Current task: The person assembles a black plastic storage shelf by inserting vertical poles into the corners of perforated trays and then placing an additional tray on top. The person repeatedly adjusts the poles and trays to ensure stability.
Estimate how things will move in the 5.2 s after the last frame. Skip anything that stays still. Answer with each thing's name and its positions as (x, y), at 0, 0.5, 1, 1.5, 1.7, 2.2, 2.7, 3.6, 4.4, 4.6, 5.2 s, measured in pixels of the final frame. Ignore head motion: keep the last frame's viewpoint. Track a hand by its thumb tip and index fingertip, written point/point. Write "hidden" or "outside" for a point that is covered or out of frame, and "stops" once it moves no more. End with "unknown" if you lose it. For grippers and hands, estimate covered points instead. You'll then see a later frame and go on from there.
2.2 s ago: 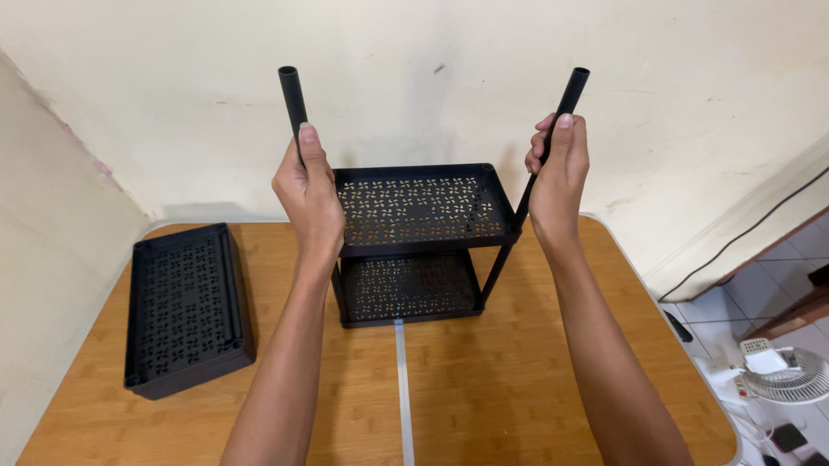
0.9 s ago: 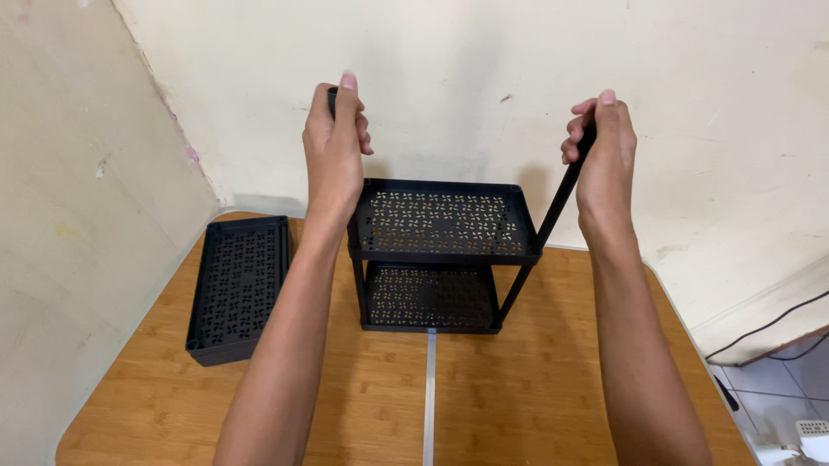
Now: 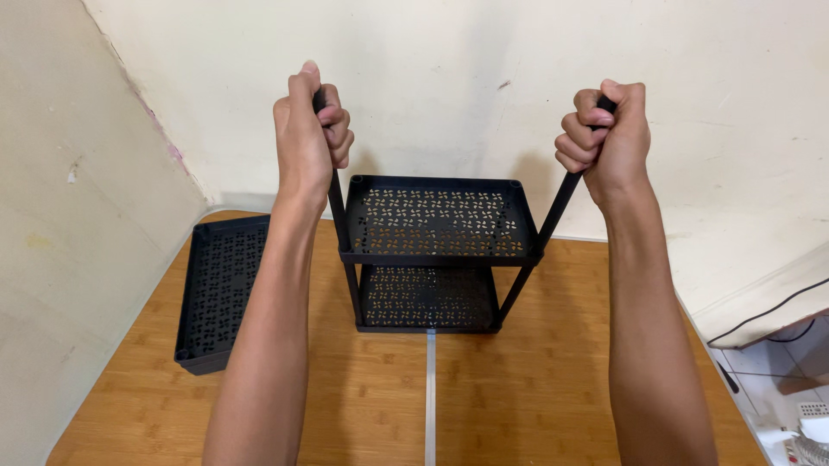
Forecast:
black plastic pole: (573, 177) (575, 176) (572, 178) (571, 168) (568, 174) (574, 164) (568, 167) (578, 169) (565, 162) (561, 162) (571, 175)
left hand: (300, 61)/(315, 124) (322, 76)/(346, 134) (316, 75)/(310, 131) (327, 137)/(345, 164) (327, 144)/(345, 178) (318, 136)/(336, 183) (331, 165)/(347, 183) (329, 180)/(341, 217) (315, 66)/(336, 101) (304, 53)/(322, 115) (299, 66)/(305, 120)
right hand: (611, 81)/(617, 125) (618, 84)/(612, 129) (611, 84)/(611, 128) (592, 145)/(565, 133) (583, 156)/(553, 166) (605, 136)/(573, 176) (586, 163)/(552, 164) (583, 177)/(560, 212) (617, 92)/(585, 86) (610, 65)/(577, 104) (611, 81)/(614, 124)

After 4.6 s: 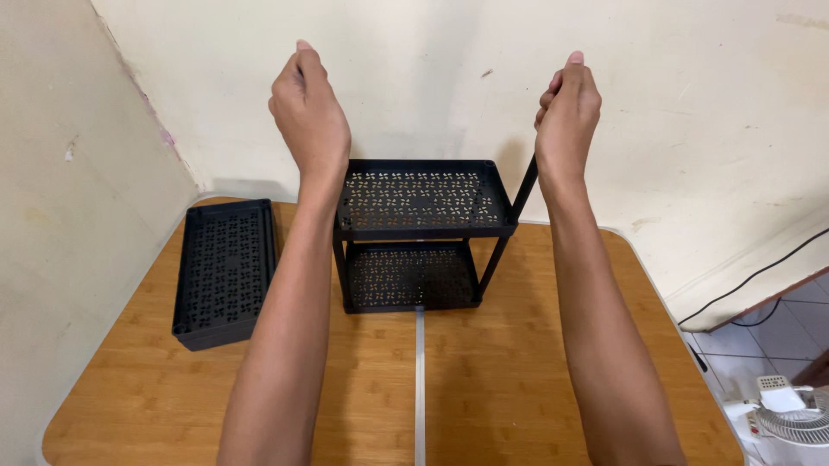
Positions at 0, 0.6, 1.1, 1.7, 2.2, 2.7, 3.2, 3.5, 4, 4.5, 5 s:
black plastic pole: (541, 149) (547, 154) (548, 154) (546, 150) (548, 155) (560, 154) (555, 151) (548, 152) (563, 144) (552, 148) (552, 148)
left hand: (301, 43)/(318, 102) (297, 54)/(304, 106) (315, 61)/(330, 125) (309, 69)/(329, 113) (317, 117)/(334, 164) (306, 117)/(323, 168) (323, 133)/(343, 165) (324, 143)/(344, 180) (312, 149)/(335, 192) (311, 99)/(322, 115) (296, 54)/(319, 114)
right hand: (582, 55)/(554, 92) (583, 70)/(587, 110) (586, 75)/(583, 113) (590, 70)/(555, 97) (561, 128)/(535, 147) (600, 113)/(571, 159) (581, 128)/(545, 143) (553, 159)/(524, 166) (567, 159)/(554, 170) (418, 212)/(422, 189) (422, 209)/(429, 193)

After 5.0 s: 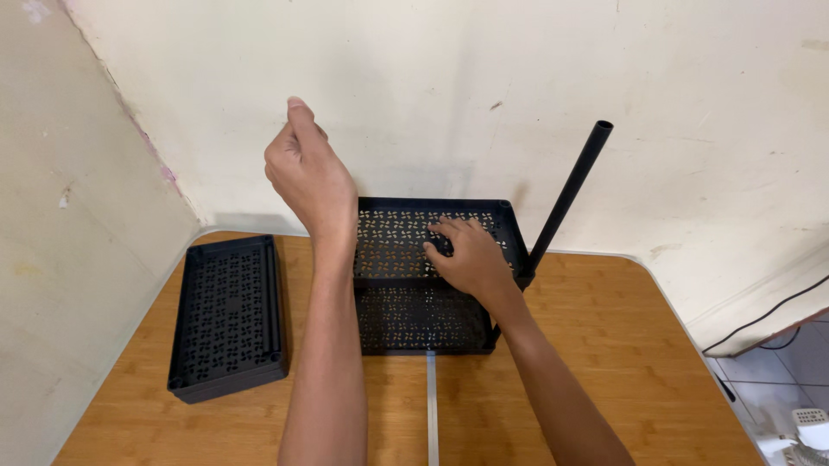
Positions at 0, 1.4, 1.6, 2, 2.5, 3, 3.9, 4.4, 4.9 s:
black plastic pole: (324, 207) (319, 192) (315, 184) stops
black plastic pole: (566, 198) (566, 198) (566, 198) (566, 198) (558, 194) (562, 193) (558, 193) (560, 186) (556, 182)
left hand: (289, 98)/(314, 159) (297, 166)/(323, 215) (357, 199)/(342, 207) (442, 236)/(429, 204) (444, 241)/(430, 213) (442, 238)/(429, 213) (424, 222)/(412, 222) (417, 235)/(407, 230) (391, 214)/(382, 194)
right hand: (427, 245)/(433, 226) (429, 236)/(435, 226) (432, 228)/(436, 220) (564, 200)/(585, 176) (594, 99)/(568, 150) (589, 161)/(556, 162) (556, 207)/(538, 195) (546, 185)/(547, 221) (430, 230)/(436, 205)

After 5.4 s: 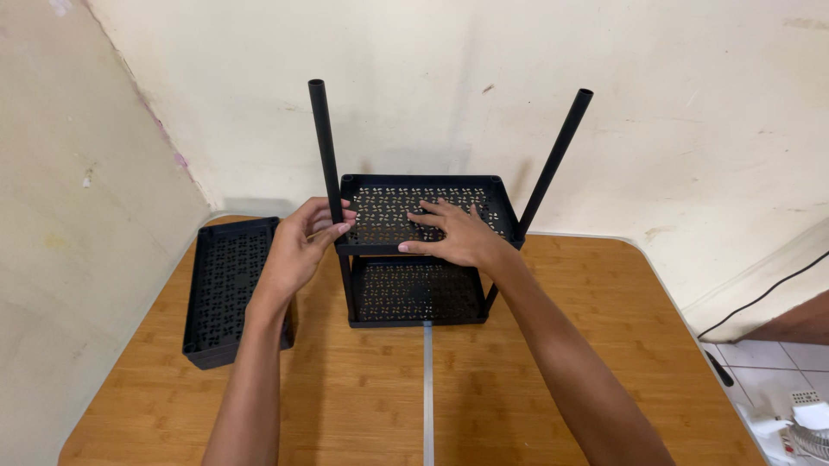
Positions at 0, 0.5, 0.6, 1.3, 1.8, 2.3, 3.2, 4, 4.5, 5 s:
black two-tier perforated plastic shelf: (425, 250) (425, 248) (427, 250) (509, 266) (530, 271) (537, 278) (557, 303) (512, 312) stops
black plastic pole: (329, 162) (322, 160) (325, 163) (442, 165) (479, 185) (539, 224) (787, 237) (677, 191) (679, 184) (685, 190)
black plastic pole: (553, 162) (553, 162) (553, 162) (679, 200) (713, 203) (721, 175) (579, 131) (465, 148) (466, 148) (469, 154)
left hand: (349, 224)/(348, 204) (341, 220)/(334, 199) (345, 219)/(339, 198) (443, 222)/(442, 202) (481, 246)/(478, 226) (501, 220)/(503, 215) (540, 264)/(526, 265) (488, 86)/(473, 85) (475, 62)/(467, 113) (480, 67)/(465, 114)
right hand: (402, 255)/(414, 220) (409, 267)/(413, 216) (436, 263)/(414, 214) (531, 275)/(500, 231) (474, 281)/(498, 242) (501, 284)/(500, 285) (708, 279)/(732, 255) (688, 156)/(697, 141) (745, 96)/(701, 145) (752, 103)/(737, 156)

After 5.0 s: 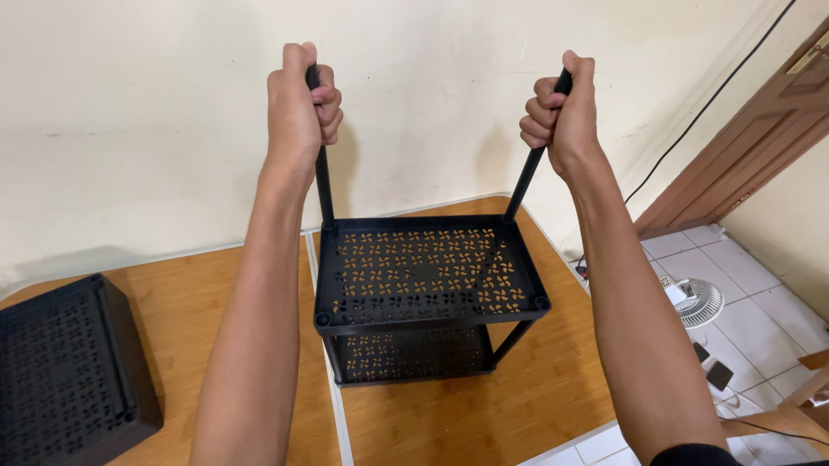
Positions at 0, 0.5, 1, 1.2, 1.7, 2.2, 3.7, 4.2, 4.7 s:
black plastic pole: (320, 148) (310, 136) (313, 140) (313, 141) (312, 140) (351, 116) stops
black plastic pole: hidden hidden hidden hidden hidden hidden (83, 351) (54, 322) (221, 199)
left hand: (302, 43)/(301, 102) (314, 125)/(326, 143) (316, 123)/(325, 167) (314, 128)/(322, 168) (314, 127)/(324, 165) (323, 210)/(319, 174) (104, 373)/(84, 367) (82, 346)/(56, 332) (264, 255)/(228, 225)
right hand: (574, 52)/(572, 104) (526, 140)/(510, 149) (518, 145)/(519, 173) (518, 149)/(528, 174) (516, 150)/(529, 176) (476, 204)/(491, 175) (131, 363)/(93, 351) (111, 353)/(57, 328) (266, 288)/(228, 241)

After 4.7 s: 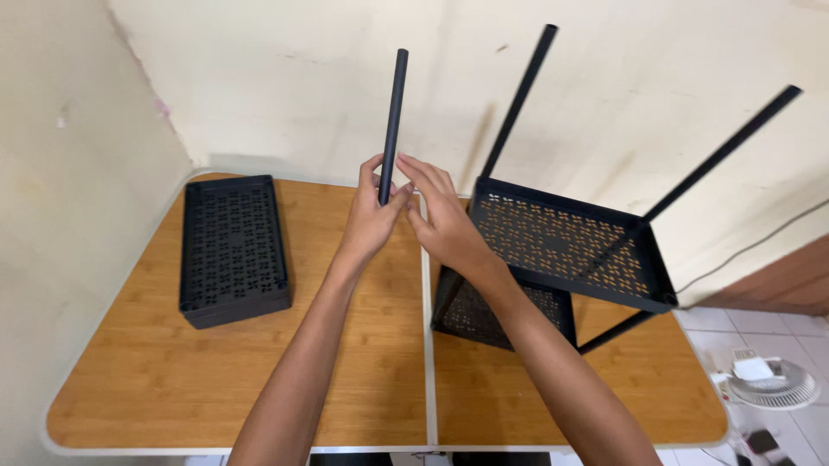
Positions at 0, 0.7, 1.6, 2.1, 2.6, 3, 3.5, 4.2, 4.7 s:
black plastic pole: (392, 127) (491, 128) (521, 119) (516, 127) (510, 130) stops
left hand: (412, 183)/(387, 151) (501, 192)/(480, 155) (514, 180)/(514, 164) (514, 190)/(501, 179) (523, 154)/(514, 140) (519, 126)/(523, 153) (515, 128)/(505, 166) (536, 108)/(525, 135) (528, 98)/(514, 143)
right hand: (411, 209)/(397, 160) (547, 216)/(550, 206) (535, 200)/(542, 182) (534, 204)/(535, 182) (523, 209)/(527, 183) (523, 207)/(528, 182) (522, 208)/(527, 183) (522, 218)/(528, 188) (525, 216)/(525, 186)

